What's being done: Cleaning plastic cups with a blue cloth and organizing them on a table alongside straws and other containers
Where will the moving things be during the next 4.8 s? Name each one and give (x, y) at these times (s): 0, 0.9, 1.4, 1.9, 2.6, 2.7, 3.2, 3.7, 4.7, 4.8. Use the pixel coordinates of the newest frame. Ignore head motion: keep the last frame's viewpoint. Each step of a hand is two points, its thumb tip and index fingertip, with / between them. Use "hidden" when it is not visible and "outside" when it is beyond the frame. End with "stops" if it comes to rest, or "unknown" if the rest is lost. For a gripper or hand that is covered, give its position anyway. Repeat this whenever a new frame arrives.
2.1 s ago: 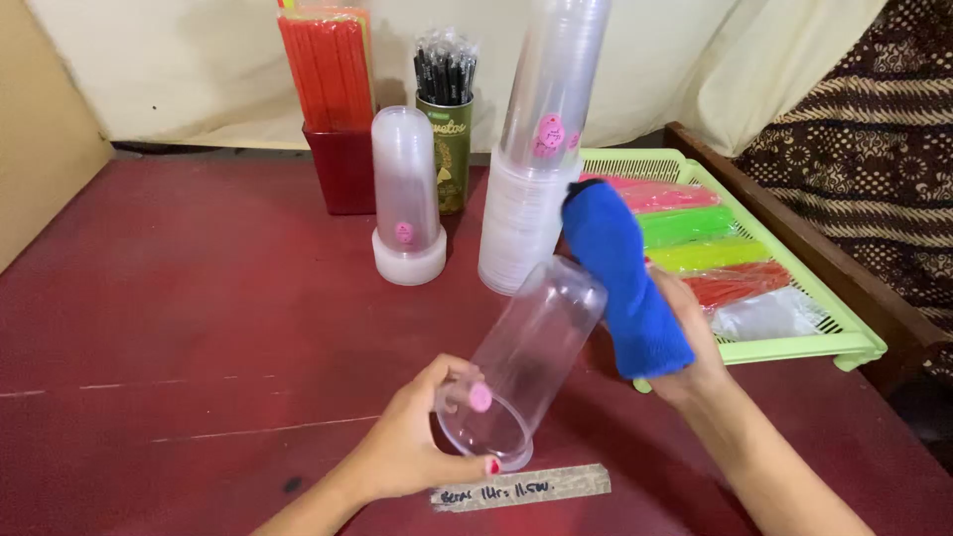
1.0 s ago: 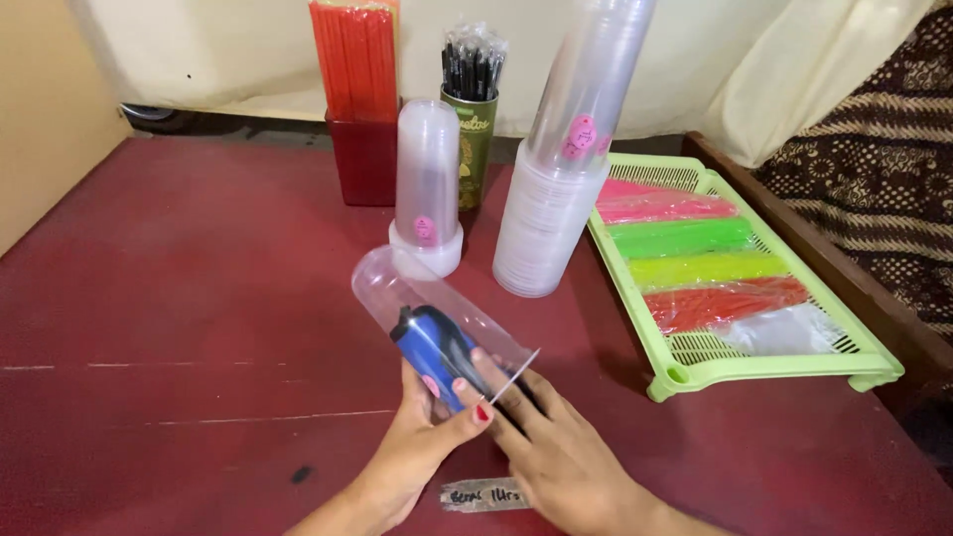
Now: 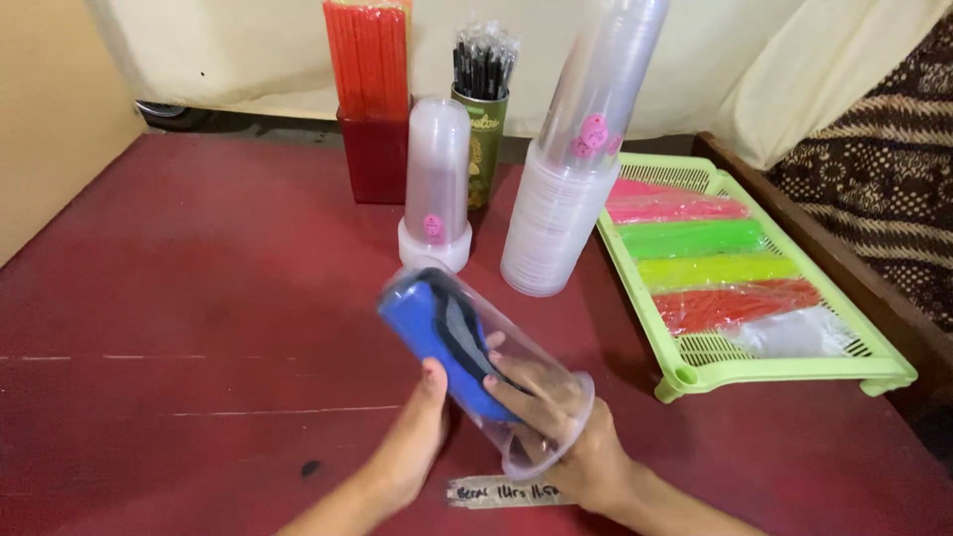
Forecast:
clear plastic cup with pink sticker: (488, 368) (504, 380) (495, 404) (502, 368) (507, 396) (510, 382) (526, 392) (529, 407) (520, 405) (519, 395)
blue cloth: (451, 342) (460, 361) (457, 387) (468, 364) (470, 378) (482, 374) (493, 381) (481, 385) stops
left hand: (430, 366)/(492, 336) (414, 310)/(434, 309) (403, 309)/(444, 364) (402, 363)/(440, 301) (422, 309)/(452, 327) (434, 331)/(449, 319) (445, 385)/(454, 273) (416, 309)/(477, 358) (425, 313)/(457, 354) (426, 319)/(452, 327)
right hand: (512, 417)/(490, 388) (519, 421)/(500, 393) (522, 437)/(490, 409) (530, 395)/(511, 355) (530, 416)/(513, 361) (521, 399)/(495, 354) (561, 389)/(532, 354) (555, 431)/(543, 392) (545, 439)/(521, 396) (542, 427)/(522, 386)

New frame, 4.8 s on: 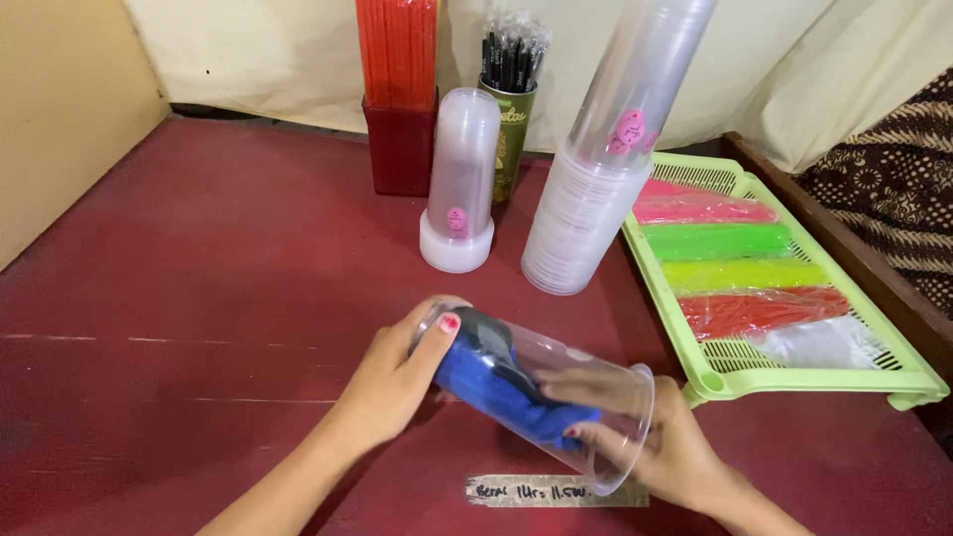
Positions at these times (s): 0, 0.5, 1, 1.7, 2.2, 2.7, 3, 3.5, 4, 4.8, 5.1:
clear plastic cup with pink sticker: (543, 396) (547, 429) (485, 341) (469, 289) (508, 315) (557, 339) (576, 410) (597, 457) (595, 444) (603, 471) (589, 453)
blue cloth: (506, 384) (518, 419) (610, 358) (626, 323) (617, 342) (657, 342) (665, 368) (623, 400) (648, 391) (648, 411) (654, 408)
left hand: (450, 315)/(475, 324) (443, 456)/(462, 346) (338, 378)/(378, 271) (375, 289)/(377, 259) (432, 322)/(429, 301) (505, 397)/(485, 361) (539, 372)/(533, 307) (578, 358)/(569, 390) (558, 334)/(548, 378) (596, 350)/(592, 384) (565, 316)/(553, 367)
right hand: (567, 429)/(546, 386) (594, 416)/(559, 374) (723, 371)/(670, 328) (701, 355)/(630, 268) (621, 377)/(607, 290) (655, 321)/(650, 303) (672, 330)/(645, 332) (586, 361)/(600, 379) (666, 358)/(608, 358) (655, 378)/(604, 368) (703, 375)/(621, 340)

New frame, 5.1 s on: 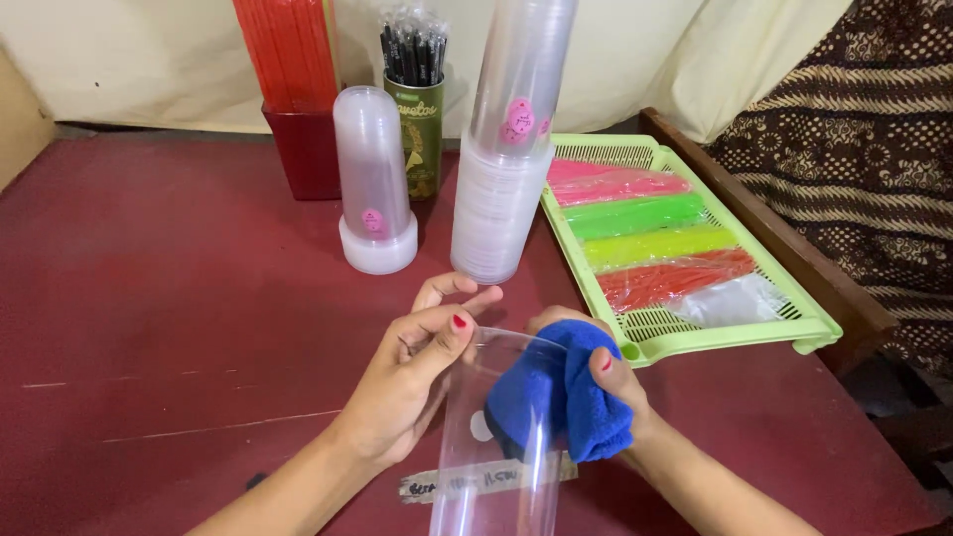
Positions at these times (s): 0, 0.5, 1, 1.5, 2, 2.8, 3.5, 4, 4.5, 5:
clear plastic cup with pink sticker: (502, 444) (518, 453) (527, 437) (517, 445) (506, 439) (516, 446) (516, 457) (544, 420) (452, 413) (445, 398)
blue cloth: (563, 392) (545, 390) (581, 365) (544, 379) (552, 377) (539, 378) (546, 386) (575, 335) (549, 293) (535, 280)
left hand: (467, 316)/(461, 366) (510, 353)/(511, 365) (479, 325)/(478, 356) (497, 349)/(512, 359) (485, 356)/(478, 372) (499, 353)/(486, 365) (512, 366)/(507, 363) (475, 334)/(469, 356) (420, 302)/(425, 328) (398, 296)/(408, 320)
right hand: (597, 356)/(534, 329) (519, 349)/(514, 364) (609, 322)/(551, 329) (518, 342)/(516, 356) (554, 350)/(525, 353) (524, 356)/(509, 356) (529, 364)/(513, 361) (632, 264)/(587, 268) (527, 312)/(541, 252) (526, 305)/(520, 250)

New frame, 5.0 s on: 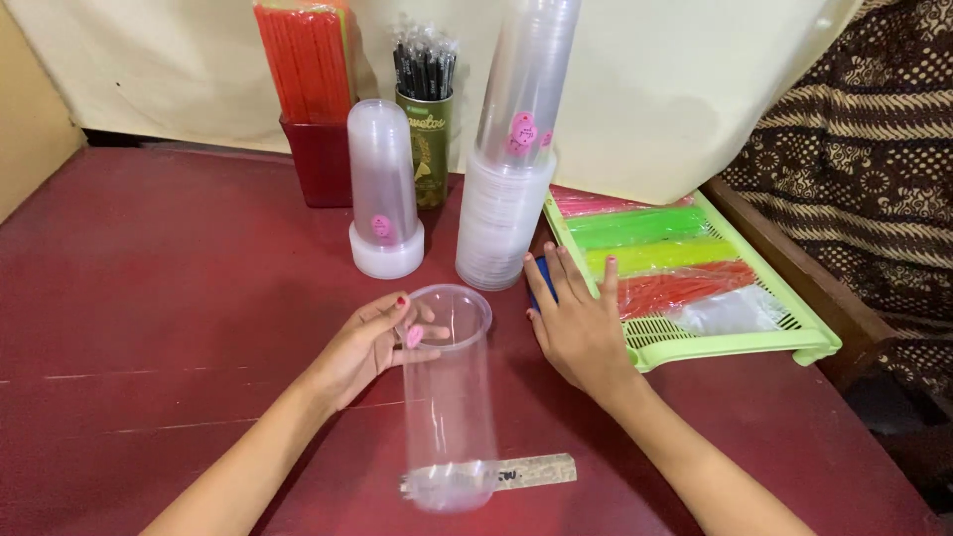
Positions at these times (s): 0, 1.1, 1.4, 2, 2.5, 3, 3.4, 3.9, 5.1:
clear plastic cup with pink sticker: (450, 399) (535, 325) (564, 339) (626, 211) (409, 187) (435, 243) (443, 255) (444, 253) (444, 264)
blue cloth: (539, 283) (557, 301) (563, 307) stops
short stack of clear cups: (383, 191) (388, 190) (399, 208) (417, 288) (414, 285) (433, 272) (440, 275) stops
left hand: (406, 298)/(415, 322) (409, 242)/(323, 192) (428, 264)/(368, 233) (326, 315)/(312, 239) (407, 307)/(333, 221) (455, 347)/(383, 238) (463, 344)/(404, 255) (470, 349)/(409, 260) (467, 344)/(412, 268)
right hand: (531, 309)/(525, 256) (596, 321)/(573, 259) (632, 306)/(608, 247) (653, 245)/(696, 157) (412, 183)/(453, 117) (434, 242)/(471, 180) (440, 255)/(475, 192) (443, 257)/(476, 195) (445, 274)/(478, 214)

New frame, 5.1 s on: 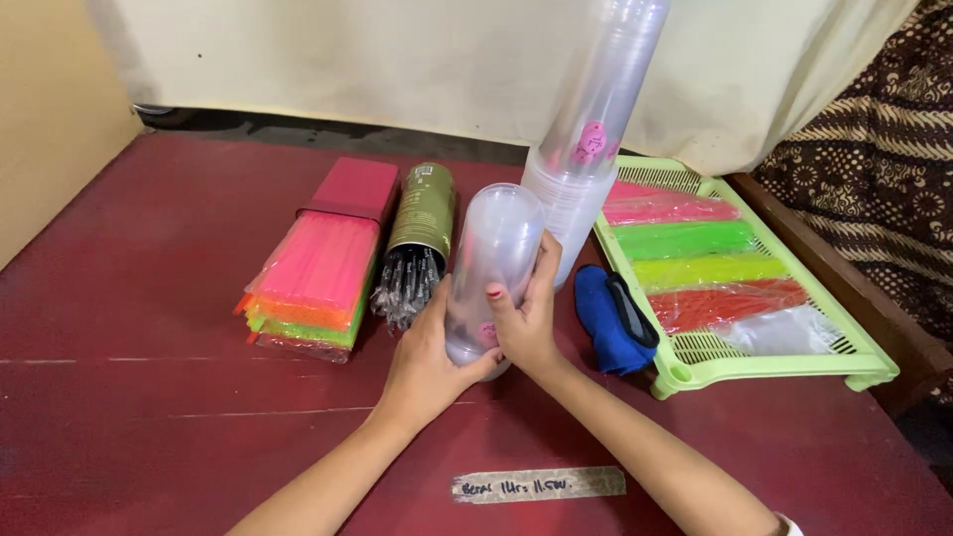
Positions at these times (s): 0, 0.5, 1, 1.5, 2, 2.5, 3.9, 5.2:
clear plastic cup with pink sticker: (491, 274) (492, 271) (492, 274) (518, 263) stops
short stack of clear cups: (488, 286) (489, 282) (490, 284) (513, 270) stops
red holder with colorful straws: (326, 253) (326, 253) (326, 253) (326, 253) (326, 253) (326, 255) (350, 125) (350, 125)
left hand: (510, 355)/(457, 276) (500, 355)/(445, 273) (478, 368)/(442, 289) (233, 231)/(242, 202) (280, 295)/(279, 239) (290, 275)/(293, 250) (325, 256)/(289, 188) (429, 231)/(416, 263)
right hand: (496, 286)/(528, 226) (499, 288)/(528, 226) (464, 318)/(538, 221) (487, 293)/(573, 226) (388, 326)/(333, 278) (385, 264)/(334, 209) (367, 198)/(347, 170) (429, 375)/(359, 344)

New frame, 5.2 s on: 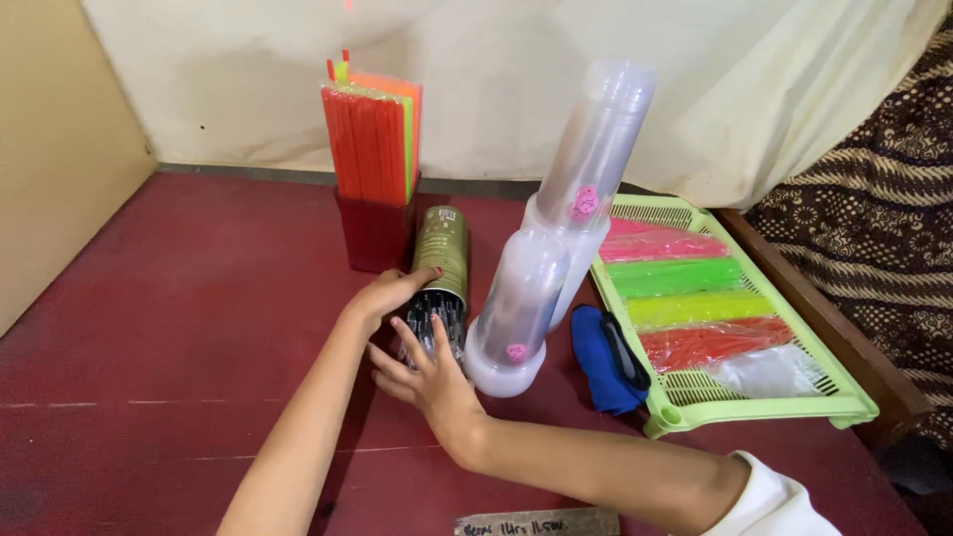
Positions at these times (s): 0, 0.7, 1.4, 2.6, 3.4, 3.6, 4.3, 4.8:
clear plastic cup with pink sticker: (520, 308) (520, 308) (520, 308) (520, 308) (491, 285) (449, 254) stops
short stack of clear cups: (517, 316) (517, 316) (517, 316) (517, 316) (489, 293) (449, 261) stops
green can with black straws: (436, 280) (449, 257) (445, 204) (454, 187) (466, 166) stops
left hand: (439, 269)/(425, 296) (456, 228)/(436, 238) (403, 192)/(423, 215) (449, 258)/(432, 237) (457, 381)/(427, 292) (447, 349)/(410, 279) (558, 286)/(507, 217) (584, 272)/(522, 203)
right hand: (437, 406)/(372, 376) (409, 307)/(390, 300) (453, 183)/(413, 148) (454, 156)/(439, 62) (482, 391)/(505, 370) (463, 391)/(465, 354) (531, 230)/(593, 190) (537, 241)/(578, 205)

